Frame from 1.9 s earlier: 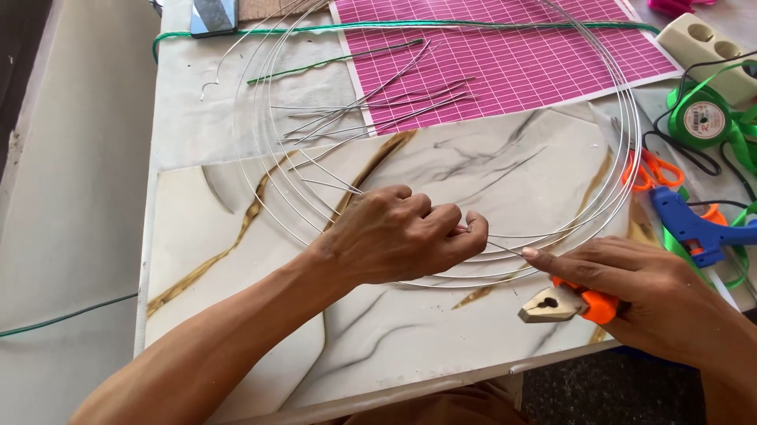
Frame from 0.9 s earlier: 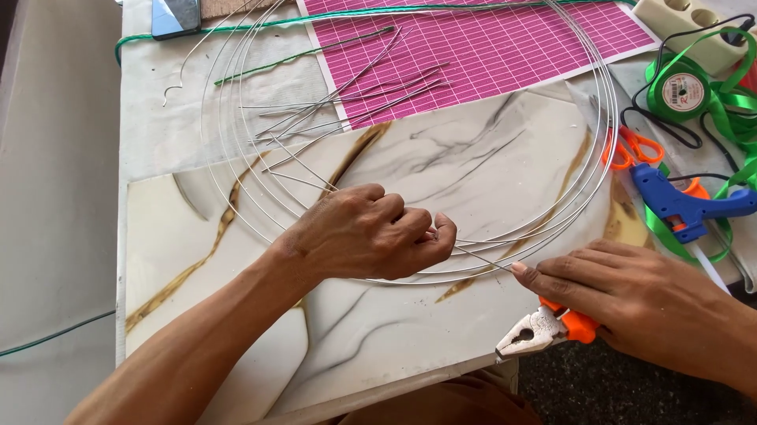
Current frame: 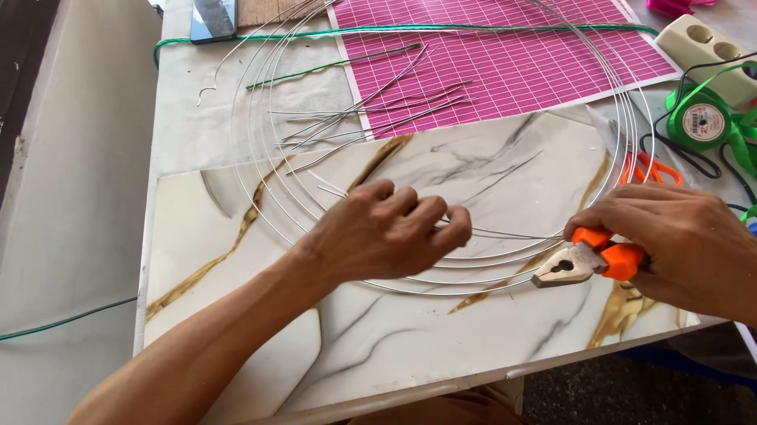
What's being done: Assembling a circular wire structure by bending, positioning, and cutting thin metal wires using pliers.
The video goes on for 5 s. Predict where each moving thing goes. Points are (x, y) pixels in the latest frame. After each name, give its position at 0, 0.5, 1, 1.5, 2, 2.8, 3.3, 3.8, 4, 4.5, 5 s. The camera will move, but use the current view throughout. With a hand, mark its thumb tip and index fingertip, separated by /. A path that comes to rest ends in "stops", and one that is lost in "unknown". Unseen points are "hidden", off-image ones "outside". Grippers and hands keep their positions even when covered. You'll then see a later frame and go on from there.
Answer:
orange-handled pliers: (609, 255) (608, 235) (616, 215) (589, 245) (598, 222) (579, 243) (609, 197) (582, 209) (580, 219) (557, 229) (570, 235)
length of thin silver wire: (450, 224) (439, 208) (446, 210) (434, 208) (435, 191) (427, 214) (450, 161) (418, 170) (420, 181) (420, 186) (425, 190)
left hand: (447, 201)/(450, 218) (401, 181)/(426, 205) (425, 190)/(441, 202) (434, 196)/(443, 206) (419, 168)/(414, 203) (461, 236)/(429, 219) (469, 241)/(459, 215) (358, 144)/(373, 125) (348, 137)/(385, 137) (383, 158)/(403, 155) (373, 157)/(386, 149)
right hand: (612, 249)/(578, 228) (596, 230)/(587, 215) (576, 226)/(590, 211) (561, 234)/(570, 227) (567, 221)/(579, 220) (554, 233)/(560, 229) (571, 202)/(584, 189) (556, 205)/(567, 204) (554, 205)/(564, 207) (539, 222)/(546, 219) (546, 226)/(557, 223)

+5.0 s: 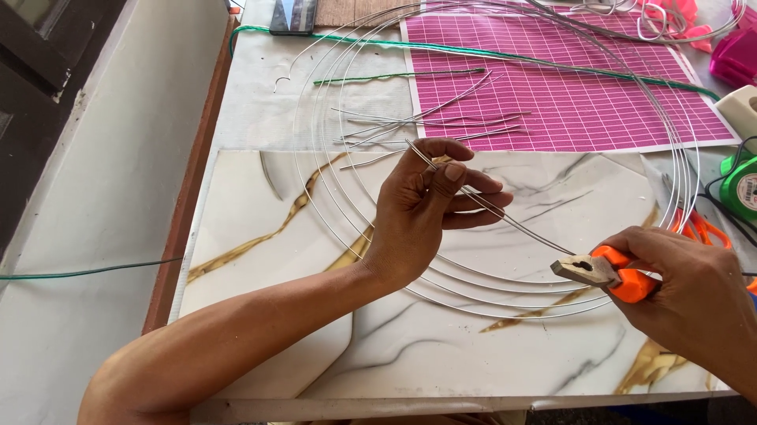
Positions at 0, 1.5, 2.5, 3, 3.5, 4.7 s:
orange-handled pliers: (621, 275) (650, 208) (655, 200) (603, 199) (588, 201) (591, 192)
length of thin silver wire: (487, 205) (480, 152) (537, 99) (577, 62) (571, 58) (520, 3)
left hand: (457, 164)/(468, 159) (559, 183)/(557, 178) (534, 38)/(502, 46) (544, 28)/(533, 24) (555, 39)/(549, 25) (584, 23)/(564, 26)
right hand: (597, 262)/(608, 261) (602, 216)/(604, 195) (625, 198)/(603, 188) (599, 190)/(576, 171) (572, 246)/(556, 190) (573, 228)/(557, 188)

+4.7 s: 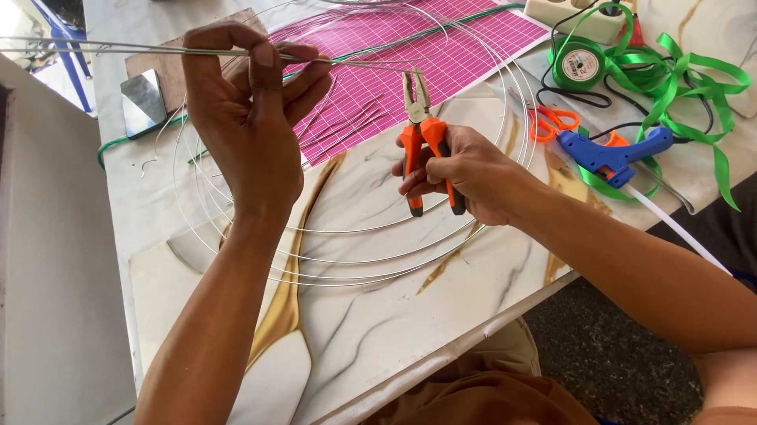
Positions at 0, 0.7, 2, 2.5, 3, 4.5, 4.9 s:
orange-handled pliers: (426, 139) (431, 114) (438, 116) (438, 118) (435, 120) (444, 125) (452, 125)
length of thin silver wire: (207, 52) (229, 85) (249, 99) (254, 105) (253, 110) (273, 118) (281, 128)
left hand: (266, 41)/(259, 48) (300, 68)/(291, 69) (319, 84)/(310, 83) (327, 88)/(319, 87) (323, 90)/(312, 92) (329, 103)/(313, 105) (339, 111)/(325, 111)
right hand: (428, 174)/(403, 149) (433, 142)/(417, 111) (443, 140)/(423, 119) (441, 142)/(421, 122) (439, 147)/(417, 124) (428, 127)/(426, 133) (422, 140)/(441, 142)

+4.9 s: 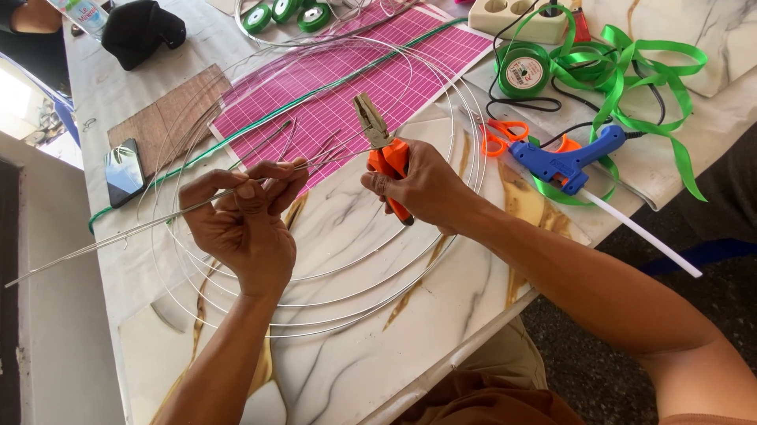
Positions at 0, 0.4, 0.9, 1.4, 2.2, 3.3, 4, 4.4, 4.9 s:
orange-handled pliers: (388, 159) (392, 161) (388, 146) (430, 114) (404, 324) (398, 315) stops
length of thin silver wire: (192, 208) (212, 212) (155, 155) hidden hidden (279, 331) (231, 327) (277, 296) (271, 291)
large coil of silver wire: (319, 187) (319, 187) (319, 187) (319, 187) (319, 187) (319, 187) (292, 190) (259, 208) (284, 201)
left hand: (250, 179)/(235, 182) (249, 182)/(233, 193) (177, 142)/(174, 145) (166, 123)/(183, 110) (236, 161)/(251, 162) (274, 340)/(279, 324) (245, 332)/(251, 316) (88, 346)/(118, 301) (187, 362)/(204, 356)
right hand: (361, 178)/(382, 176) (359, 183)/(385, 187) (365, 164)/(369, 165) (397, 120)/(404, 121) (397, 354)/(396, 296) (455, 6)/(453, 13) unknown

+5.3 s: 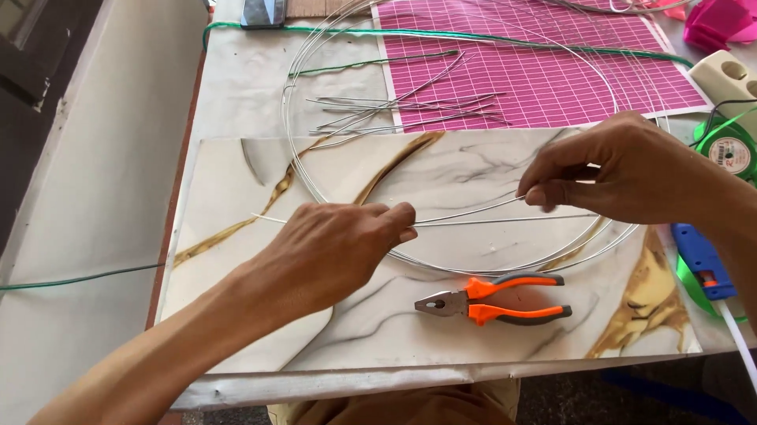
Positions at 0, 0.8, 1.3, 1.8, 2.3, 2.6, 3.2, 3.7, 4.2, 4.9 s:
length of thin silver wire: (426, 223) (413, 216) (410, 243) (364, 250) (326, 257) (384, 239) (416, 219) (436, 206) (436, 194) (436, 185)
left hand: (402, 236)/(380, 238) (390, 217)/(359, 232) (384, 246)/(355, 260) (312, 246)/(320, 260) (278, 252)/(295, 272) (335, 244)/(334, 252) (402, 226)/(383, 228) (411, 217)/(422, 214) (393, 204)/(395, 198) (384, 185)/(397, 176)
right hand: (535, 200)/(529, 196) (461, 218)/(514, 226) (486, 212)/(536, 211) (538, 189)/(565, 180) (546, 182)/(572, 176) (511, 226)/(500, 196) (517, 198)/(507, 195) (468, 214)/(449, 198) (542, 162)/(511, 158) (529, 177)/(492, 164)

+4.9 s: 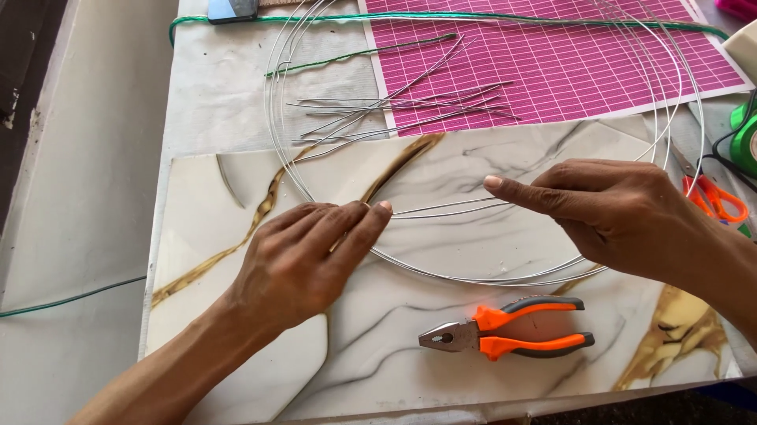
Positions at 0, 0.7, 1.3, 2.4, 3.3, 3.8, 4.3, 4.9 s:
orange-handled pliers: (504, 331) (504, 331) (515, 337) (657, 214) (643, 194) (633, 203) (631, 207) (655, 202)
length of thin silver wire: (432, 215) (473, 215) (470, 203) (453, 192) (451, 197) stops
large coil of silver wire: (479, 132) (481, 137) (478, 127) (484, 124) (491, 118) (493, 118) (495, 120) (492, 142)
left hand: (370, 220)/(385, 209) (454, 226)/(461, 209) (399, 213)/(444, 210) (418, 188)/(433, 203) (405, 191)/(428, 210) (360, 208)/(425, 206) (376, 183)/(429, 204) (373, 189)/(425, 206)
right hand: (542, 197)/(498, 186) (517, 211)/(485, 208) (522, 355)/(517, 303) (647, 256)/(612, 231) (627, 215)/(602, 212) (621, 214)/(594, 228) (620, 217)/(599, 231) (615, 221)/(631, 236)

